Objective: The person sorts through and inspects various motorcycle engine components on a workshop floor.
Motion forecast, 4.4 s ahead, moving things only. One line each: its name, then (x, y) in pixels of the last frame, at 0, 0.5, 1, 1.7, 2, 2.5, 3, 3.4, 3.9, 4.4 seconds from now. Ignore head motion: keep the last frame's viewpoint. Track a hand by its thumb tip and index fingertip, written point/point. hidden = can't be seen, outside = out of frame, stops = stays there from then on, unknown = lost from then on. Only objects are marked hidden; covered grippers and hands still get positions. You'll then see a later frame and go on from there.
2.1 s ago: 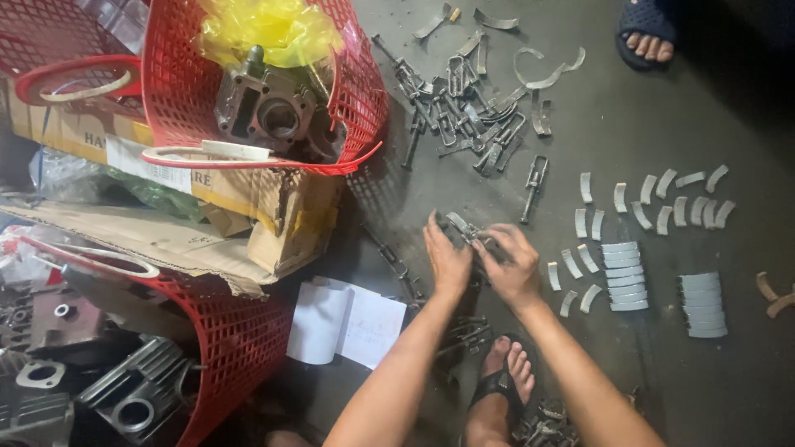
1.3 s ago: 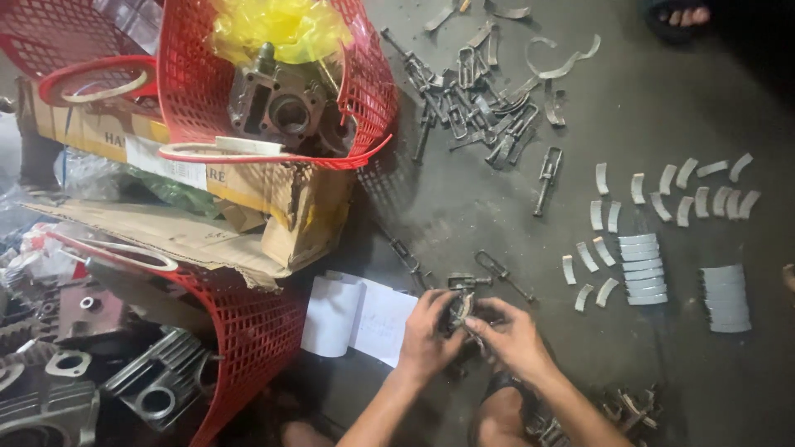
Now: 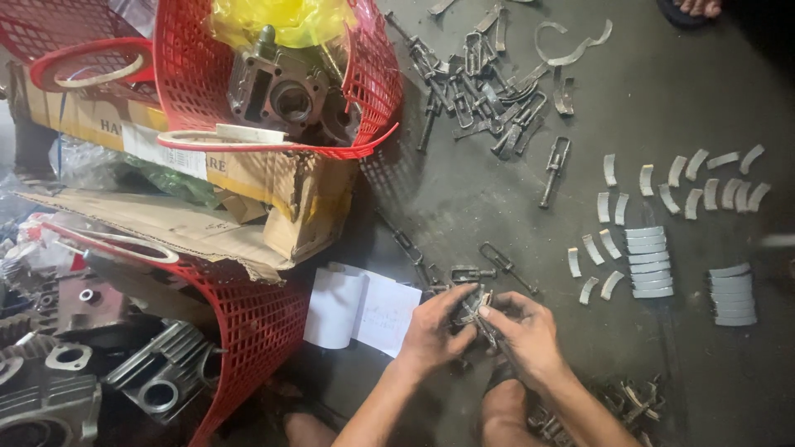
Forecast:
bolt clamp with curved shoe assembly: (476, 310) (475, 310) (471, 304) (469, 299) (469, 296) (474, 302) (477, 304) (480, 311) (488, 326) (490, 327)
left hand: (472, 325)/(471, 284) (471, 321)/(472, 282) (462, 314)/(464, 277) (457, 308)/(454, 270) (457, 305)/(453, 263) (464, 314)/(461, 270) (465, 315)/(463, 275) (464, 323)/(466, 281) (482, 342)/(485, 303) (484, 342)/(486, 301)
right hand: (484, 308)/(485, 306) (482, 309)/(484, 306) (485, 336)/(485, 308) (501, 335)/(507, 332) (501, 335)/(507, 326) (520, 334)/(518, 327) (511, 337)/(513, 326) (515, 328)/(507, 339) (503, 313)/(501, 305) (505, 314)/(503, 306)

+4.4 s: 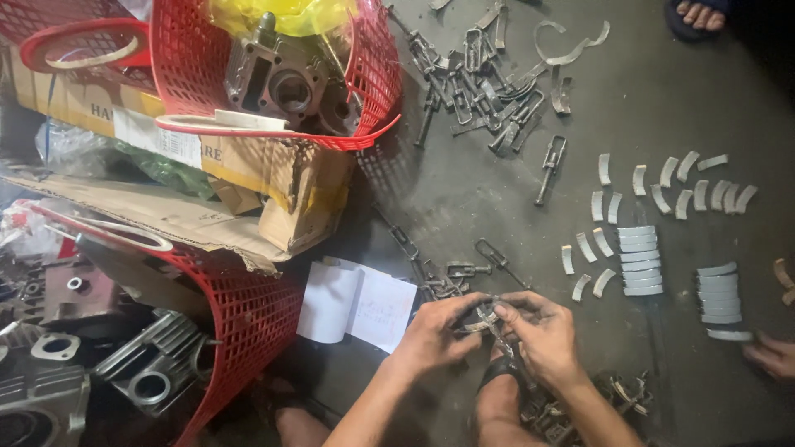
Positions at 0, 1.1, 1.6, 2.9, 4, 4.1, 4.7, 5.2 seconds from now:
bolt clamp with curved shoe assembly: (487, 322) (482, 306) (486, 319) (490, 322) (463, 317) (464, 315) (452, 323) (450, 293)
left hand: (481, 336)/(484, 295) (471, 321)/(471, 279) (474, 333)/(480, 291) (481, 336)/(489, 296) (476, 314)/(456, 268) (476, 312)/(457, 268) (452, 313)/(453, 275) (434, 300)/(432, 268)
right hand: (501, 308)/(499, 301) (525, 328)/(508, 333) (515, 323)/(511, 309) (505, 312)/(502, 301) (493, 360)/(497, 344) (493, 361)/(497, 346) (487, 331)/(477, 342) (498, 256)/(509, 243)

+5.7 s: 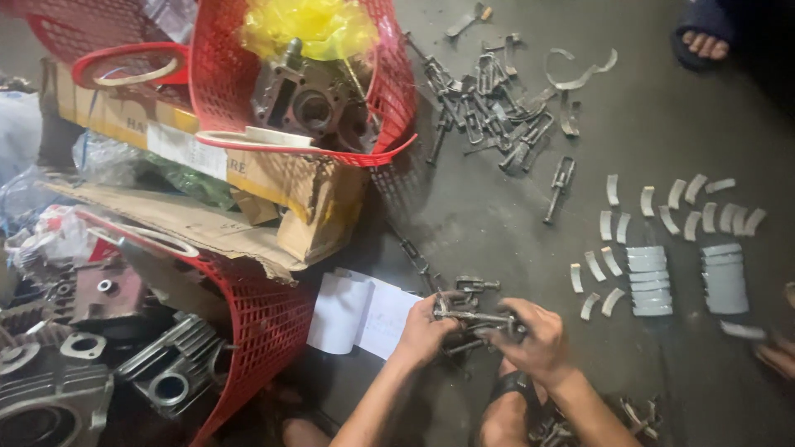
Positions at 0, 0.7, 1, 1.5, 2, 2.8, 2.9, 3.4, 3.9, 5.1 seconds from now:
bolt clamp with curved shoe assembly: (465, 315) (467, 319) (468, 319) (490, 329) (499, 351) (494, 340) (496, 330) (494, 321) (499, 330) (624, 392)
metal clamp with long bolt: (513, 324) (515, 322) (517, 320) (524, 350) (493, 414) (488, 411) (495, 391) (523, 373) (524, 393) hidden
left hand: (453, 323)/(460, 298) (462, 333)/(472, 309) (466, 330)/(471, 303) (473, 326)/(489, 293) (487, 346)/(508, 319) (471, 334)/(485, 318) (467, 323)/(482, 303) (459, 331)/(478, 291) (469, 331)/(491, 293) (386, 251)/(379, 249)
right hand: (487, 327)/(504, 300) (490, 316)/(509, 309) (501, 307)/(515, 315) (527, 315)/(516, 337) (509, 344)/(501, 365) (499, 344)/(492, 378) (497, 345)/(492, 367) (520, 350)/(510, 347) (527, 354)/(511, 358) (616, 426)/(624, 411)

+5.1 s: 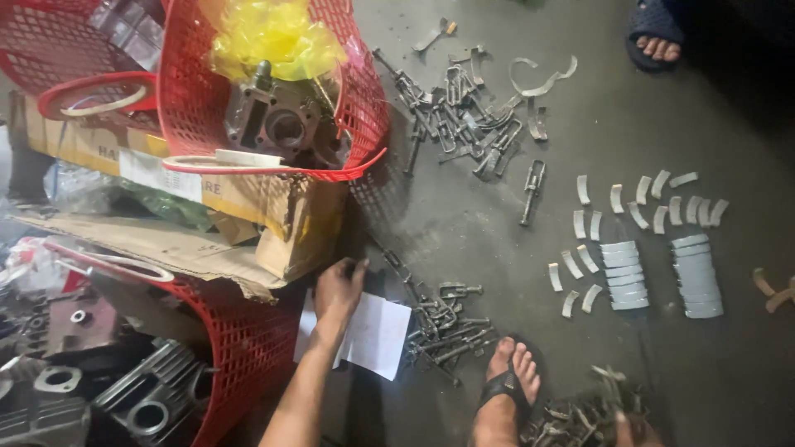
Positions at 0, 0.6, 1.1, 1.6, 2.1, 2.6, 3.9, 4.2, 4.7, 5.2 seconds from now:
metal clamp with long bolt: (390, 258) (374, 233) (433, 248) (427, 249) (422, 245) (433, 239) (460, 238) (460, 239) (455, 238) (452, 238)
gray curved metal shoe: (630, 304) (630, 304) (630, 304) (630, 304) (623, 309) (564, 293) (474, 245) (473, 245) stops
curved friction lining strip: (555, 277) (555, 277) (555, 277) (555, 277) (555, 277) (555, 277) (555, 277) (555, 277) (548, 276) (477, 255)
left hand: (364, 263)/(358, 263) (382, 232)/(368, 225) (424, 250)/(416, 240) (418, 252)/(409, 244) (413, 246)/(404, 240) (422, 240)/(416, 236) (453, 242)/(448, 231) stops
right hand: (605, 419)/(612, 404) (611, 410)/(629, 409) (490, 300)/(501, 277) (652, 317)/(666, 300) (643, 319)/(659, 304) (579, 312)/(592, 297) (479, 259)/(487, 246) (482, 259)/(489, 244) (545, 288)/(568, 283) (489, 263)/(488, 267)

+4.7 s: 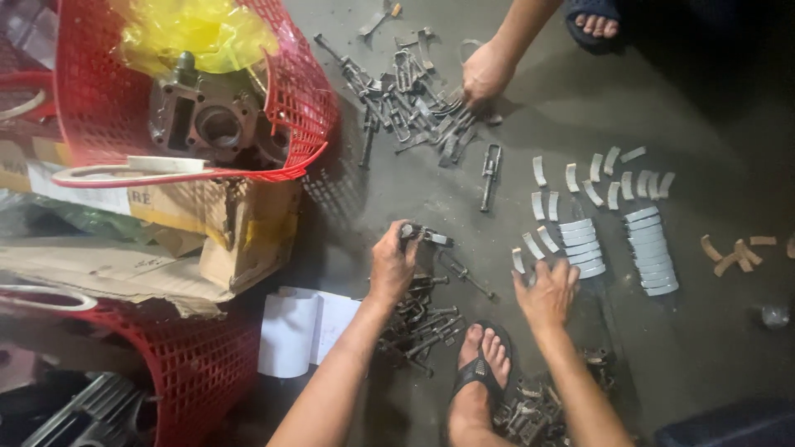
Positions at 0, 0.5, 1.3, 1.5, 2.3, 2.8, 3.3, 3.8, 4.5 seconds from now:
curved friction lining strip: (518, 261) (446, 246) (440, 240) (439, 242) hidden hidden hidden hidden hidden
left hand: (418, 235)/(410, 224) (417, 238)/(410, 225) (415, 237)/(409, 225) (413, 235)/(408, 224) (421, 227)/(416, 215) (423, 232)/(422, 217) (425, 227)/(415, 219) (421, 228)/(419, 214) (427, 235)/(432, 221)
right hand: (516, 273)/(537, 266) (459, 253)/(458, 257) (453, 238)/(450, 252) (450, 237)/(447, 250) (451, 228)/(449, 245) (445, 251)/(452, 237) (445, 252)/(452, 238) (450, 255)/(458, 239) (426, 280)/(429, 265)

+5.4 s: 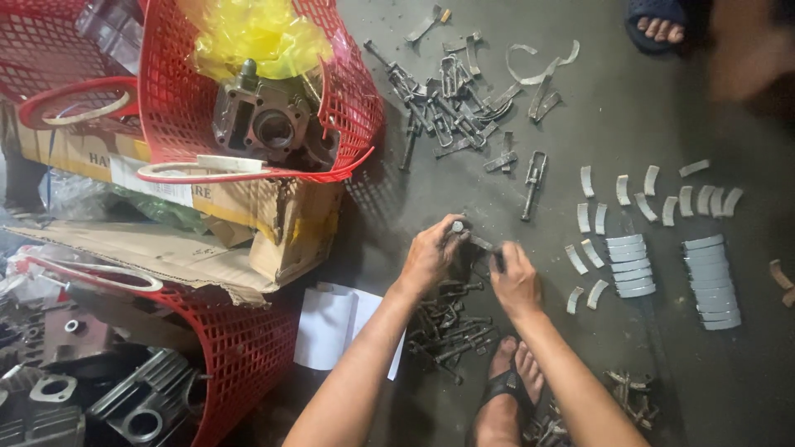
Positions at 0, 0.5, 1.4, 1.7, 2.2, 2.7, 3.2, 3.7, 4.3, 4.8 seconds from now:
metal clamp with long bolt: (458, 231) (465, 235) (461, 232) (462, 234) (473, 241) (478, 241) (477, 248) (456, 290) (448, 314) (448, 312)
gray curved metal shoe: (481, 245) hidden hidden hidden (458, 233) (458, 231) (455, 236) (435, 275) (454, 311) (453, 310)
left hand: (466, 235)/(463, 218) (470, 241)/(469, 221) (466, 237)/(468, 205) (468, 240)/(465, 200) (474, 250)/(442, 202) (471, 246)/(444, 216) (464, 247)/(447, 216) (442, 282)/(429, 258) (445, 330)/(438, 294) (447, 327)/(441, 290)
right hand: (493, 258)/(502, 248) (483, 257)/(489, 235) (476, 253)/(480, 234) (473, 250)/(478, 235) (470, 246)/(473, 230) (474, 244)/(481, 233) (479, 250)/(488, 241) (483, 297)/(485, 290) (460, 321)/(460, 310) (457, 324)/(459, 312)

